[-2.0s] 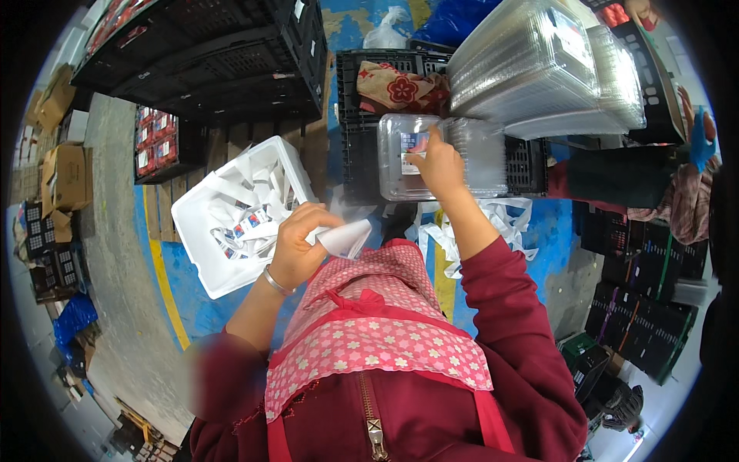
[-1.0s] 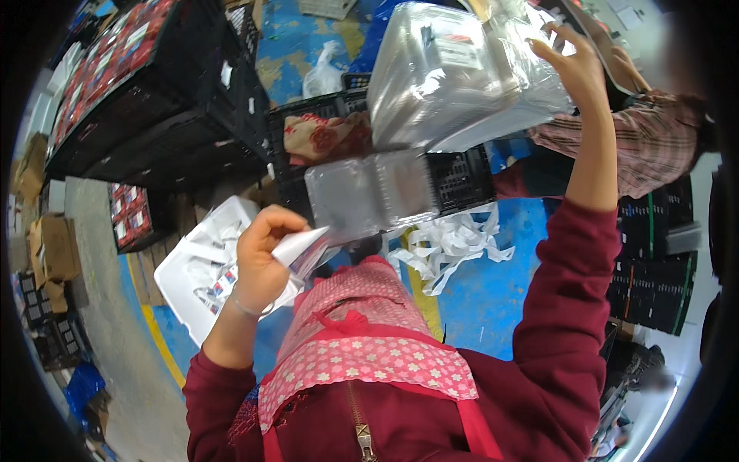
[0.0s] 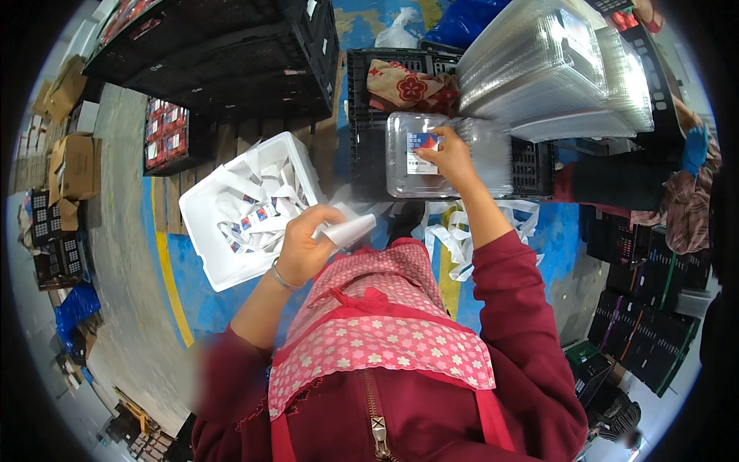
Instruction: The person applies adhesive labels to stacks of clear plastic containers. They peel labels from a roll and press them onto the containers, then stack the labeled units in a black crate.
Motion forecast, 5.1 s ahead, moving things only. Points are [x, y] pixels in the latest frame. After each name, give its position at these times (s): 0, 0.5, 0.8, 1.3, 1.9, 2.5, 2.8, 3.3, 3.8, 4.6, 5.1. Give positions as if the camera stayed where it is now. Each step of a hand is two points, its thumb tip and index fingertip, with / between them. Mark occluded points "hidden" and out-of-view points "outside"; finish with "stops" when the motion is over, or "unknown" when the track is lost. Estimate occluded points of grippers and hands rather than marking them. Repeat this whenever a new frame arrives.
white label backing strip: [349, 231] [353, 234] [359, 209] [401, 187] [397, 188] [396, 213] [365, 226] [359, 236] [345, 240] [355, 217] [406, 175]
clear plastic clamshell container: [449, 156] [449, 156] [461, 155] [455, 153] [454, 162] [585, 55] [593, 53] [593, 53] [593, 53] [593, 53] hidden
clear plastic clamshell container: hidden hidden hidden hidden hidden [445, 156] [445, 156] [445, 156] [445, 156] [491, 157] [594, 48]
blue, red and white label: [423, 154] [420, 153] [424, 164] [473, 153] [476, 169] [571, 42] [575, 34] [575, 34] [575, 34] [575, 34] hidden
blue, red and white label: hidden hidden hidden hidden hidden [428, 218] [378, 226] [436, 158] [419, 153] [495, 93] [580, 33]
left hand: [334, 232]/[339, 221] [346, 232]/[346, 220] [373, 203]/[362, 195] [410, 185]/[408, 177] [399, 184]/[399, 179] [430, 220]/[421, 186] [395, 233]/[376, 187] [351, 232]/[342, 228] [350, 234]/[340, 230] [379, 215]/[368, 203] [430, 174]/[413, 150]
right hand: [416, 153]/[432, 133] [466, 165]/[493, 134] [494, 179]/[526, 139] [517, 166]/[525, 163] [511, 180]/[530, 166] [609, 66]/[635, 61] [402, 228]/[401, 203] [468, 148]/[466, 142] [420, 146]/[434, 129] [517, 197]/[543, 151] [574, 91]/[591, 76]

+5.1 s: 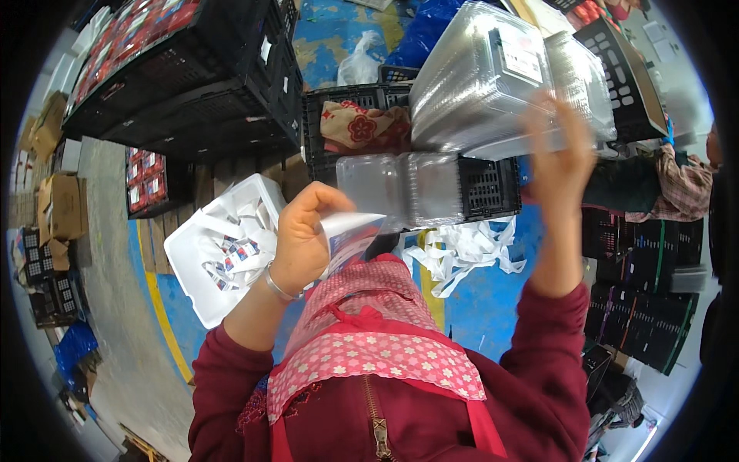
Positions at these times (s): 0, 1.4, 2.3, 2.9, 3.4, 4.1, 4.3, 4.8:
white label backing strip: [348, 233] [314, 277] [336, 255] [324, 286] [306, 289] [334, 240] [363, 278] [333, 251]
clear plastic clamshell container: [401, 189] [409, 192] [555, 74] [555, 74] [555, 74] [555, 74] hidden hidden
clear plastic clamshell container: hidden hidden [405, 191] [405, 191] [405, 191] [579, 57] [555, 64] [558, 74]
blue, red and white label: [350, 245] [538, 57] [538, 57] [538, 57] [538, 57] hidden hidden hidden
blue, red and white label: hidden hidden [346, 260] [383, 189] [381, 189] [492, 87] [534, 50] [540, 57]
blue, red and white label: hidden hidden hidden hidden hidden hidden [377, 302] [357, 265]
left hand: [371, 230]/[353, 209] [317, 275]/[315, 264] [356, 260]/[337, 227] [307, 287]/[316, 280] [309, 288]/[302, 277] [358, 246]/[340, 220] [391, 273]/[375, 239] [335, 247]/[324, 248]
right hand: [526, 123]/[545, 104] [429, 201]/[450, 171] [388, 243]/[393, 217] [375, 189]/[392, 168] [421, 197]/[460, 162] [607, 82]/[626, 63] [574, 85]/[603, 72] [407, 235]/[407, 223]

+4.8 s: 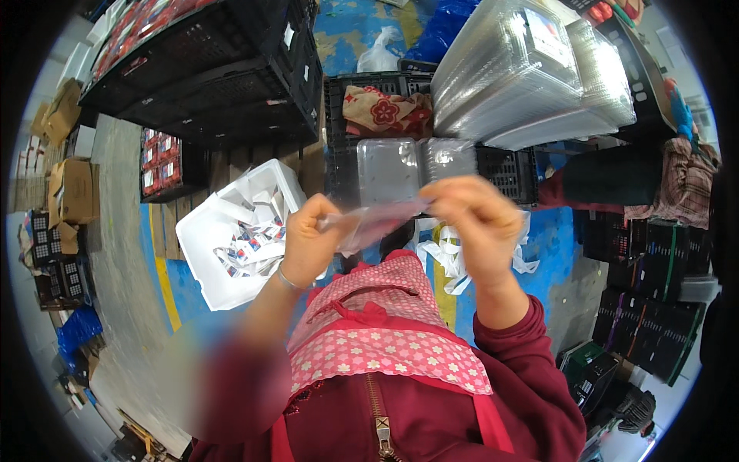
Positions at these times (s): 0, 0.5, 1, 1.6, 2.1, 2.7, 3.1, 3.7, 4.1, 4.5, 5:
white label backing strip: [350, 228] [329, 262] [330, 251] [346, 233] [370, 228] [324, 256] [319, 265] [303, 314] [327, 271] [336, 245] [392, 211]
clear plastic clamshell container: [417, 171] [417, 171] [418, 176] [570, 103] [568, 52] [568, 52] [568, 52] [568, 52] [568, 52] [568, 52] hidden
clear plastic clamshell container: hidden hidden hidden [418, 175] [418, 175] [418, 175] [418, 175] [420, 178] [416, 177] [490, 182] [564, 49]
blue, red and white label: [381, 222] [390, 177] [389, 177] [546, 108] [550, 39] [550, 39] [550, 39] [550, 39] [550, 39] hidden hidden
blue, red and white label: hidden hidden hidden hidden [365, 227] [377, 176] [376, 179] [381, 182] [381, 182] [435, 193] [544, 34]
left hand: [352, 223]/[341, 224] [333, 256]/[325, 248] [341, 247]/[332, 234] [367, 232]/[357, 213] [384, 222]/[364, 189] [328, 252]/[319, 241] [331, 257]/[321, 247] [340, 296]/[321, 276] [354, 274]/[338, 256] [362, 240]/[344, 231] [412, 211]/[397, 193]
right hand: [428, 203]/[428, 191] [388, 178]/[406, 153] [438, 186]/[463, 152] [618, 132]/[652, 102] [425, 205]/[427, 187] [395, 170]/[408, 156] [392, 186]/[419, 147] [438, 187]/[471, 150] [433, 185]/[457, 155] [547, 208]/[590, 161] [523, 119]/[535, 94]

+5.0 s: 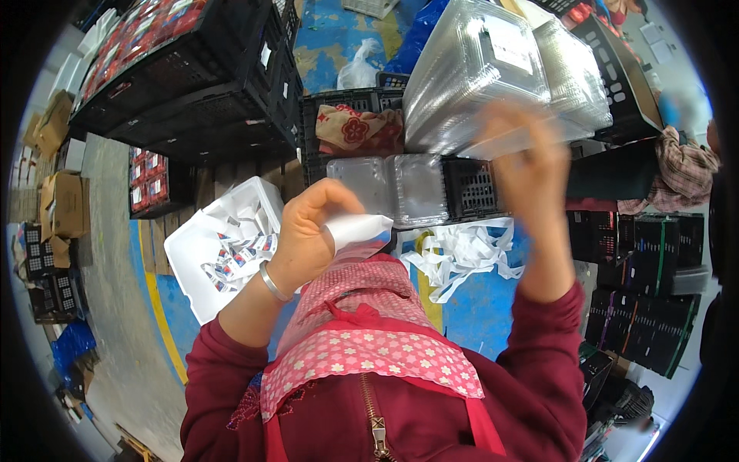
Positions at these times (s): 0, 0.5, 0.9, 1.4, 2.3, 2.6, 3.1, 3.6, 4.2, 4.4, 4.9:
white label backing strip: [357, 231] [336, 262] [309, 271] [303, 268] [355, 239] [349, 256] [321, 253] [269, 295] [325, 275] [346, 234] [353, 228]
clear plastic clamshell container: [388, 191] [388, 191] [388, 191] [393, 192] [561, 58] [549, 63] [549, 63] [549, 63] [549, 63] [549, 63] hidden
clear plastic clamshell container: hidden hidden hidden hidden [396, 188] [396, 188] [396, 188] [394, 190] [479, 169] [575, 34] [549, 63]
blue, red and white label: [364, 246] [394, 191] [371, 189] [373, 190] [539, 47] [528, 49] [528, 49] [528, 49] [528, 49] [528, 49] hidden
blue, red and white label: hidden [329, 275] hidden hidden [352, 255] [329, 266] [340, 197] [327, 198] [417, 163] [468, 109] [528, 48]
left hand: [376, 230]/[361, 214] [310, 256]/[311, 252] [307, 271]/[307, 262] [318, 266]/[305, 255] [380, 238]/[361, 206] [360, 240]/[340, 212] [298, 267]/[295, 259] [290, 306]/[273, 278] [336, 273]/[330, 259] [368, 231]/[356, 216] [369, 233]/[359, 219]
right hand: [490, 137]/[503, 111] [405, 188]/[409, 173] [366, 193]/[381, 165] [414, 199]/[432, 172] [579, 70]/[596, 64] [368, 246]/[369, 225] [366, 188]/[379, 172] [408, 198]/[434, 162] [536, 195]/[579, 148] [603, 77]/[619, 56] [382, 244]/[381, 217]

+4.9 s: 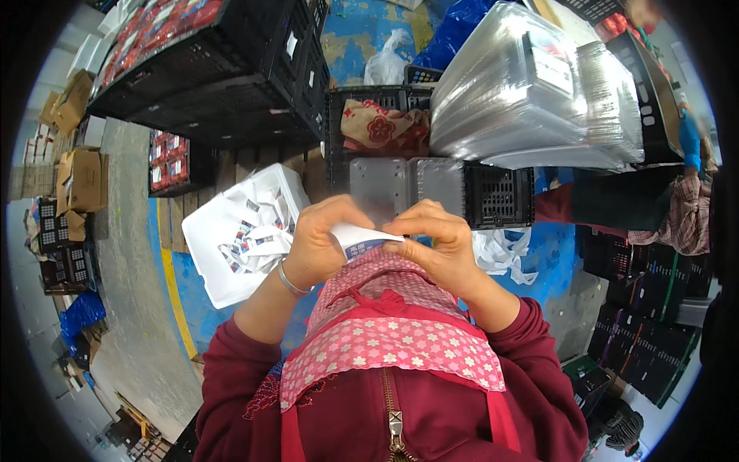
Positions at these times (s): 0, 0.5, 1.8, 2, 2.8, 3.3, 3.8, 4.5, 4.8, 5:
white label backing strip: [361, 238] [320, 265] [257, 312] [270, 289] [343, 239] [322, 254] [290, 264] [299, 271] [247, 293] [242, 283]
clear plastic clamshell container: [408, 188] [408, 188] [409, 194] [431, 208] [575, 76] stops
blue, red and white label: [365, 247] [354, 195] [552, 58] stops
blue, red and white label: hidden hidden hidden hidden [352, 247] [390, 196] [381, 191] stops
left hand: [377, 242]/[368, 230] [300, 253]/[303, 248] [249, 333]/[235, 325] [275, 292]/[260, 284] [358, 240]/[342, 218] [294, 257]/[294, 250] [281, 260]/[277, 249] [293, 277]/[278, 276] [269, 305]/[242, 293] [252, 291]/[236, 281]
right hand: [389, 255]/[389, 229] [379, 196]/[394, 180] [428, 205]/[445, 182] [451, 250]/[470, 215] [370, 255]/[373, 225] [383, 194]/[397, 177] [404, 199]/[434, 162] [428, 204]/[443, 190] [428, 204]/[444, 196] [433, 201]/[450, 195]

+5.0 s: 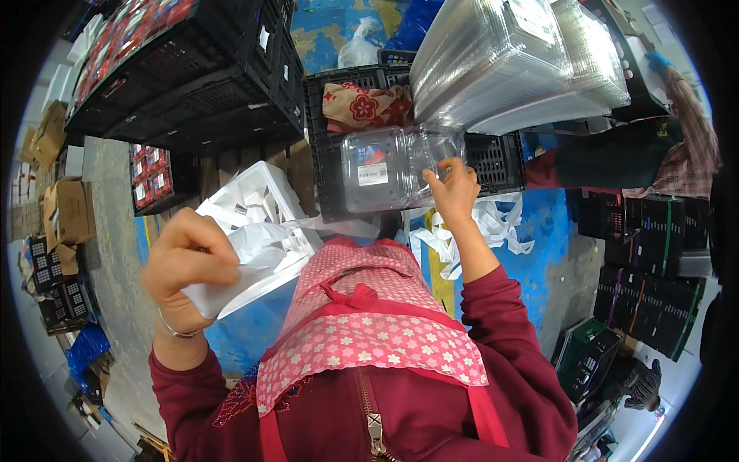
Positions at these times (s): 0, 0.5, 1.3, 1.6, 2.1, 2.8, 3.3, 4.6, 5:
white label backing strip: [242, 268] [343, 257] [282, 270] [232, 251] [212, 250] [441, 153] [364, 183] [316, 238] [308, 199]
clear plastic clamshell container: [404, 169] [408, 151] [346, 148] [287, 154] [556, 11] [578, 35] hidden hidden hidden
clear plastic clamshell container: hidden hidden hidden hidden [193, 79] outside [533, 30] [555, 23] [555, 23]
blue, red and white label: [372, 165] [373, 140] [328, 114] [242, 126] outside [561, 3] hidden hidden hidden
blue, red and white label: hidden hidden hidden hidden hidden hidden hidden [324, 244] [597, 35]
left hand: [254, 277]/[235, 267] [345, 268]/[360, 232] [285, 242]/[281, 233] [214, 286]/[203, 288] [132, 216]/[135, 213] [460, 59]/[475, 57] [400, 85]/[414, 80] [336, 239]/[310, 211] [324, 197]/[298, 189]
right hand: [427, 174]/[443, 166] [469, 160]/[480, 158] [431, 161]/[430, 166] [413, 151]/[420, 134] [604, 39]/[624, 32] [659, 62]/[658, 42] [603, 43]/[617, 42] [350, 243]/[344, 212] [610, 32]/[605, 11]

